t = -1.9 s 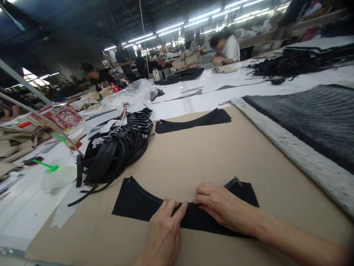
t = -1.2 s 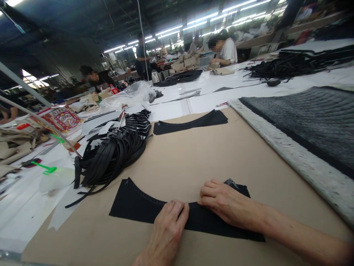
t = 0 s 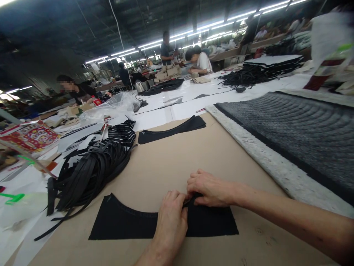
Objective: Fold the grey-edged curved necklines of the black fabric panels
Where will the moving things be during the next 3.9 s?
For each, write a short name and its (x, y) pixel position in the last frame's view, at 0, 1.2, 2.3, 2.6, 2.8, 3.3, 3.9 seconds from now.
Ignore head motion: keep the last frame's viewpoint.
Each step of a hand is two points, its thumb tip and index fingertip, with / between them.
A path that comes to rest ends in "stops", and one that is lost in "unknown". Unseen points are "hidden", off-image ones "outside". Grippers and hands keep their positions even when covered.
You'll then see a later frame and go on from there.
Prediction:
black curved fabric panel with grey-edged neckline: (163, 223) (163, 222) (167, 225) (167, 224) (168, 223) (169, 223) (171, 222)
left hand: (181, 209)/(191, 202) (187, 220)/(195, 197) (193, 208)/(204, 195) (194, 209)/(205, 192) (196, 212)/(205, 194) (201, 197)/(209, 187) (202, 203)/(211, 190)
right hand: (197, 203)/(193, 201) (206, 197)/(203, 202) (212, 191)/(212, 193) (214, 191)/(213, 194) (215, 192)/(215, 196) (218, 188)/(211, 186) (223, 186)/(214, 189)

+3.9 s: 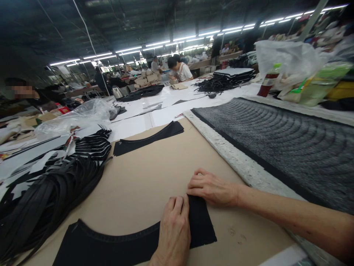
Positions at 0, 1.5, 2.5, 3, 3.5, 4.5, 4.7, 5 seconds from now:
black curved fabric panel with grey-edged neckline: (144, 246) (142, 245) (147, 230) (145, 232) (144, 231) (149, 233) (147, 235) (150, 232)
left hand: (179, 214)/(188, 197) (181, 216)/(187, 197) (124, 241)/(137, 221) (155, 231)/(165, 211) (163, 226)/(170, 208) (129, 241)/(139, 222) (132, 243)/(141, 223) (145, 244)/(146, 221)
right hand: (196, 192)/(189, 197) (210, 198)/(189, 187) (210, 180)/(202, 174) (178, 224)/(167, 208) (186, 215)/(176, 195) (178, 228)/(170, 200) (177, 226)/(169, 199) (157, 251)/(145, 222)

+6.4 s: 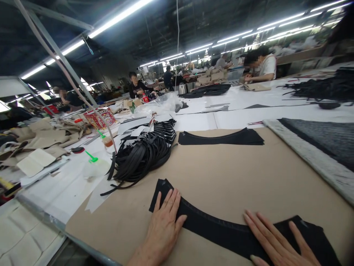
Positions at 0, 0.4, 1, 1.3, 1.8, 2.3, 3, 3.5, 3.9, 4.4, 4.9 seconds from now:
black curved fabric panel with grey-edged neckline: (221, 233) (224, 234) (228, 237) (231, 241) (231, 241) (224, 207) (213, 145) (214, 144) (212, 145) (212, 143) (213, 142)
left hand: (184, 215)/(183, 194) (164, 198)/(168, 182) (169, 200)/(171, 188) (164, 196)/(164, 182) (175, 209)/(179, 195) (174, 175)/(170, 180) (189, 134)/(188, 131) (211, 142)/(208, 133) (210, 141)/(209, 134) unknown

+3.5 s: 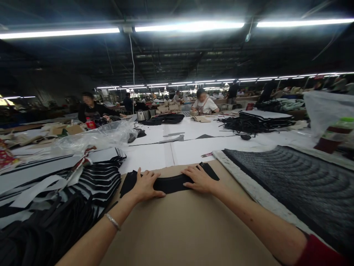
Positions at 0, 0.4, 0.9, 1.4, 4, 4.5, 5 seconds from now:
black curved fabric panel with grey-edged neckline: (171, 184) (169, 186) (168, 188) (166, 190) stops
right hand: (185, 184)/(181, 173) (195, 182)/(190, 173) outside unknown

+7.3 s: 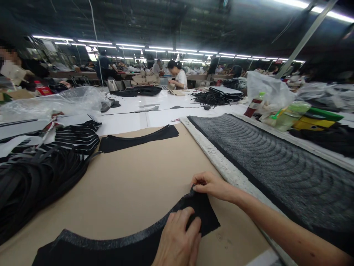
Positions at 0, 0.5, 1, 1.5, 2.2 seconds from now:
black curved fabric panel with grey-edged neckline: (136, 250) (143, 247) (147, 247) (147, 243) (148, 241)
left hand: (190, 227)/(198, 218) (185, 197)/(191, 197) (185, 196)/(188, 198) unknown
right hand: (195, 189)/(193, 191) (202, 194)/(197, 196) (203, 193)/(200, 195) (203, 187)/(201, 186) (198, 168)/(196, 167)

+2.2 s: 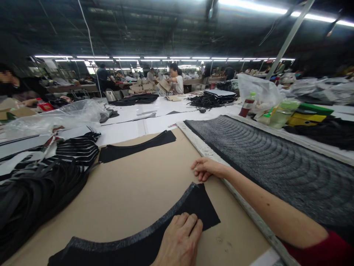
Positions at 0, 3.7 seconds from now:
black curved fabric panel with grey-edged neckline: (144, 246) outside
left hand: (193, 236)/(202, 222) outside
right hand: (194, 172)/(193, 171) outside

